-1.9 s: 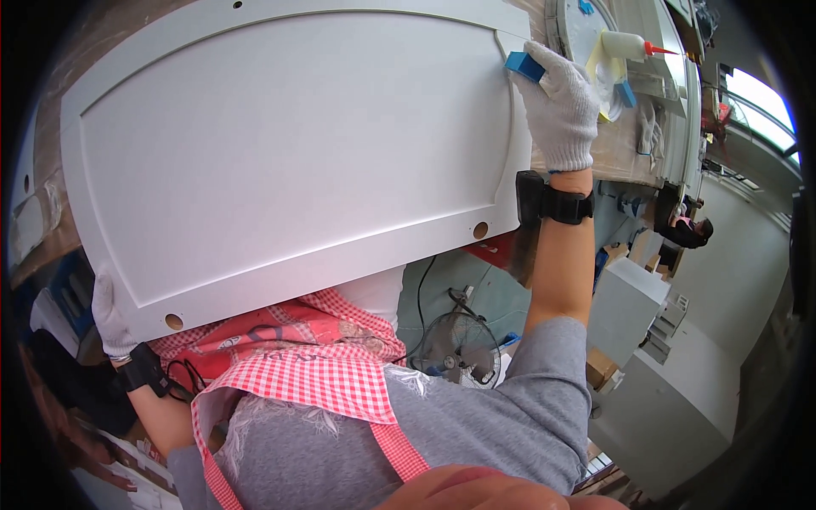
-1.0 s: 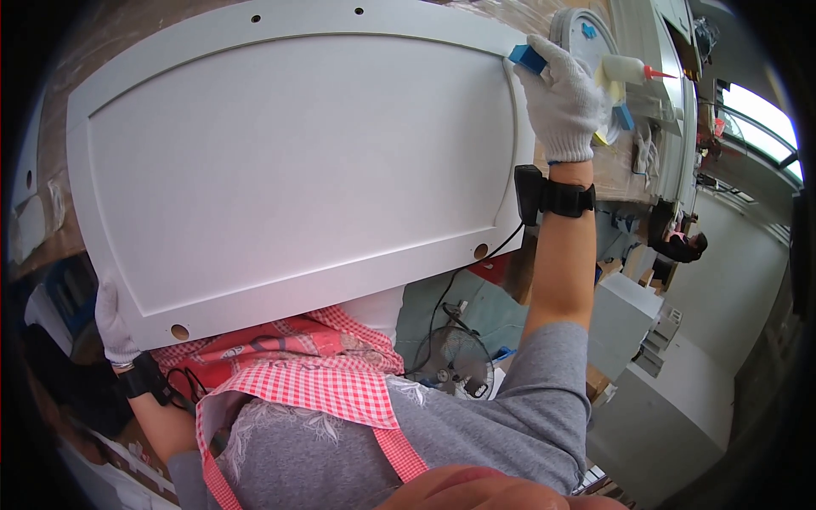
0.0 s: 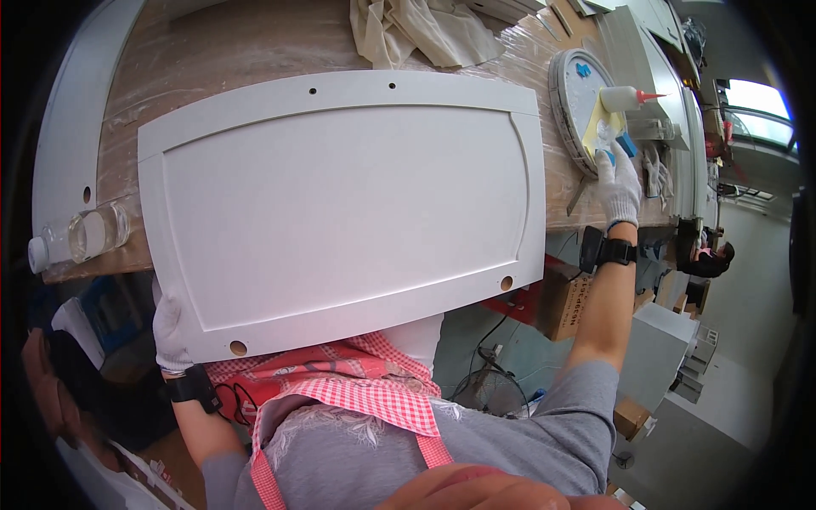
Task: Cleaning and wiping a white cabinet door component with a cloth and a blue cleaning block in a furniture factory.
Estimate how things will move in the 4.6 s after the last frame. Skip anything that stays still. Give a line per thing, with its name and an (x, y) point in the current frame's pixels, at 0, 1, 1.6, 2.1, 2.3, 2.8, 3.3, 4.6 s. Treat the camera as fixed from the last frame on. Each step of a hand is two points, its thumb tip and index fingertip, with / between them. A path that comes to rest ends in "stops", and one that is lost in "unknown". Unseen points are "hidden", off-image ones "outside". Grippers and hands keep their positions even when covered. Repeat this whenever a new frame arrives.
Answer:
white cabinet door: (351, 210) (294, 216) (282, 193) (306, 200) (287, 214) (307, 198) (336, 199) (354, 174)
cream wiping cloth: (421, 32) (268, 97) (194, 213) (201, 186) (201, 126) (238, 292) (299, 277) (493, 255)
left hand: (170, 297)/(185, 270) (217, 284)/(229, 257) (222, 281)/(232, 259) (230, 284)/(242, 263) (207, 295)/(236, 275) (173, 260)/(230, 235) (189, 254)/(216, 239) (152, 261)/(162, 247)
right hand: (599, 152)/(612, 141) (293, 70)/(260, 35) (185, 204)/(183, 183) (194, 187)/(191, 161) (170, 81)/(190, 77) (248, 326)/(231, 302) (300, 294)/(297, 263) (502, 254)/(513, 239)

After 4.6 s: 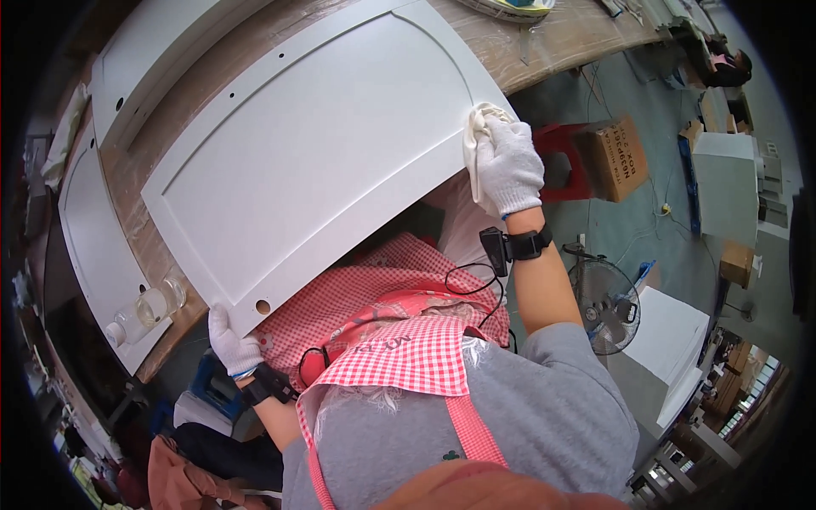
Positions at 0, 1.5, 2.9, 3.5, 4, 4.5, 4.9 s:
white cabinet door: (334, 150) (312, 162) (308, 161) (231, 23) (187, 21) outside outside
cream wiping cloth: (479, 143) (356, 49) (439, 241) (378, 95) (273, 61) (270, 37) (331, 108)
left hand: (214, 305)/(220, 293) (225, 315)/(235, 303) (231, 321)/(219, 285) (160, 231)/(149, 204) (113, 180)/(118, 175) (96, 147)/(101, 147) (205, 128)/(182, 132)
right hand: (482, 136)/(486, 118) (360, 37)/(369, 32) (447, 184)/(418, 189) (368, 18)/(365, 42) (257, 7)/(263, 35) outside/(260, 16) (319, 76)/(326, 84)

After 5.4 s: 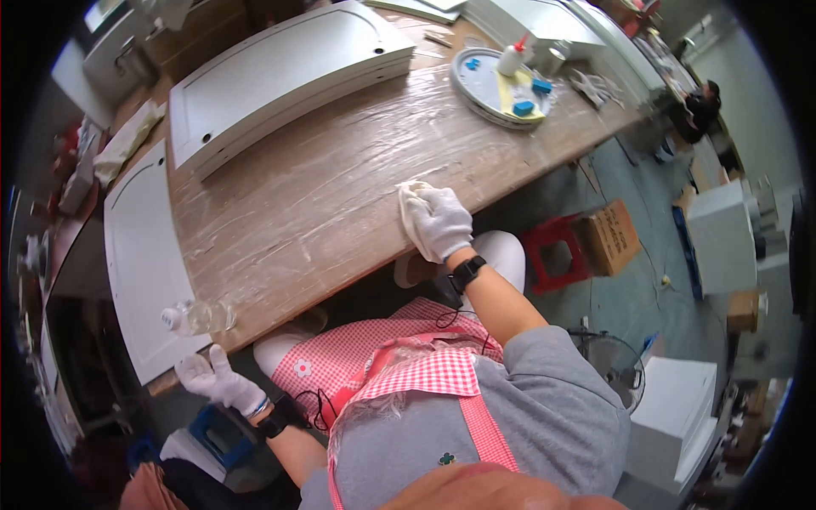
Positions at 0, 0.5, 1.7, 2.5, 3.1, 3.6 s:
cream wiping cloth: (413, 214) (414, 191) (369, 198) stops
left hand: (212, 345)/(184, 354) (197, 211)/(173, 208) (278, 237)/(261, 212) (317, 284)/(303, 240) (300, 278)/(278, 253) (306, 257)/(274, 247)
right hand: (415, 199)/(421, 193) (411, 199)/(412, 200) (545, 319)/(545, 322) (485, 395)/(475, 401) (564, 246)/(556, 248) (484, 186)/(474, 186)

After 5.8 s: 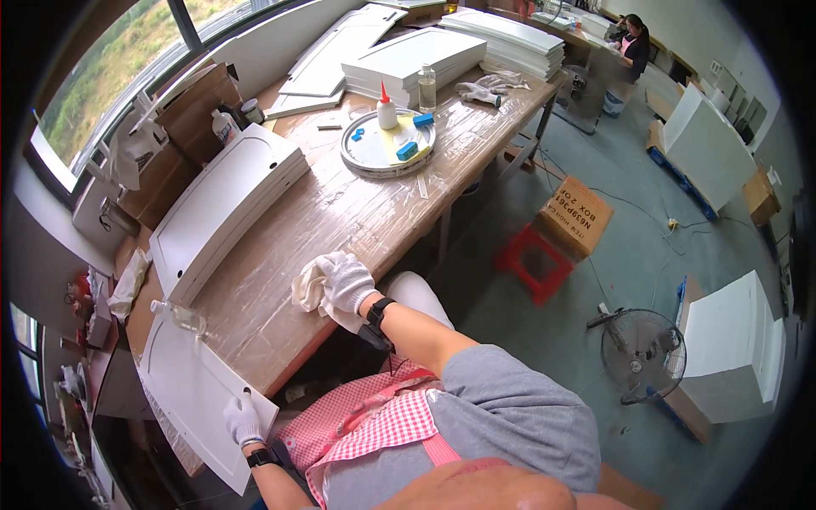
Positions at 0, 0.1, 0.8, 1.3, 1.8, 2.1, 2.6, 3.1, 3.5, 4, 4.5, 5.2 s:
cream wiping cloth: (312, 288) (309, 291) (309, 291) (321, 295) (325, 300) (365, 272) (367, 285) (301, 311) (280, 333) (248, 319) (332, 229) (329, 230)
white cabinet door: (201, 395) (201, 401) (206, 406) (220, 415) (235, 415) (264, 390) (288, 349) (305, 347) (314, 342) (322, 338) stops
clear plastic bottle with white cap: (182, 317) (182, 317) (182, 317) (182, 317) (182, 317) (182, 317) (182, 317) (182, 317) (182, 317) (182, 317) (182, 317) (232, 285)
left hand: (244, 398)/(237, 407) (227, 430)/(219, 436) (220, 448)/(222, 454) (244, 471)/(254, 478) (275, 464)/(279, 462) (332, 414)/(342, 405) (293, 410)/(297, 397) (259, 444)/(259, 433) (277, 427)/(262, 424) (275, 430)/(262, 431) (231, 408)/(211, 408) (232, 308)/(217, 284)
right hand: (323, 287)/(316, 267) (322, 288)/(317, 261) (323, 291)/(324, 275) (332, 284)/(329, 269) (333, 281)/(325, 262) (366, 259)/(357, 251) (370, 265)/(358, 241) (302, 319)/(304, 287) (290, 338)/(281, 328) (257, 312)/(252, 305) (341, 220)/(338, 210) (340, 219)/(334, 209)

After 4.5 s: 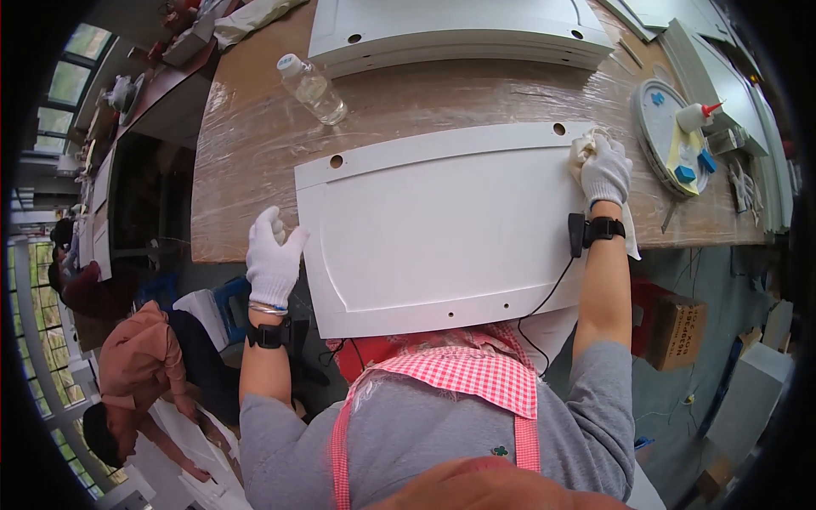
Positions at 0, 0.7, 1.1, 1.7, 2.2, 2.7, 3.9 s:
clear plastic bottle with white cap: (314, 91) (437, 103) (497, 132) (513, 136) (356, 83) (365, 95) (365, 95)
left hand: (306, 230)/(277, 210) (403, 119)/(409, 81) (447, 126)/(470, 108) (467, 127)/(485, 110) (377, 100)/(343, 75) (325, 227)/(288, 197) (333, 269)/(302, 250)
right hand: (592, 153)/(596, 140) (594, 153)/(596, 136) (592, 150)/(593, 135) (588, 148)/(594, 133) (592, 150)/(591, 134) (575, 144)/(585, 140) (569, 151)/(573, 144)

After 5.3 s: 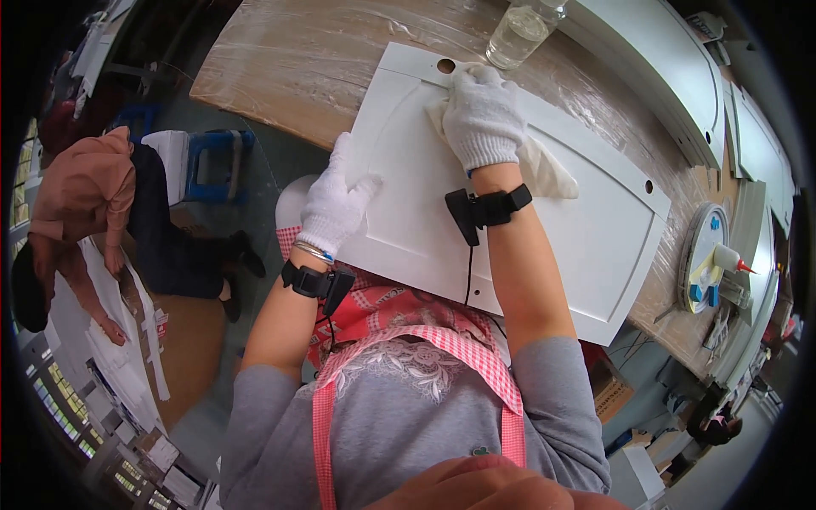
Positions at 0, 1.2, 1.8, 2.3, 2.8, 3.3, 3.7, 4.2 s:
cream wiping cloth: (449, 112) (409, 95) (338, 213) (349, 226) (337, 208) (573, 308) (466, 239) (502, 243)
white cabinet door: (504, 198) (509, 202) (495, 180) (499, 180) (492, 172) (496, 195) (510, 197) (516, 204)
left hand: (375, 177)/(343, 137) (331, 195)/(381, 190) (300, 167)/(366, 159) (305, 170)/(372, 160) (297, 170)/(352, 170) (334, 179)/(351, 161) (354, 171)/(346, 160) (347, 160)/(341, 151)
right hand: (465, 92)/(469, 80) (397, 82)/(410, 77) (350, 231)/(341, 215) (355, 239)/(350, 227) (344, 234)/(340, 217) (583, 284)/(587, 280) (406, 217)/(408, 200) (509, 238)/(515, 229)

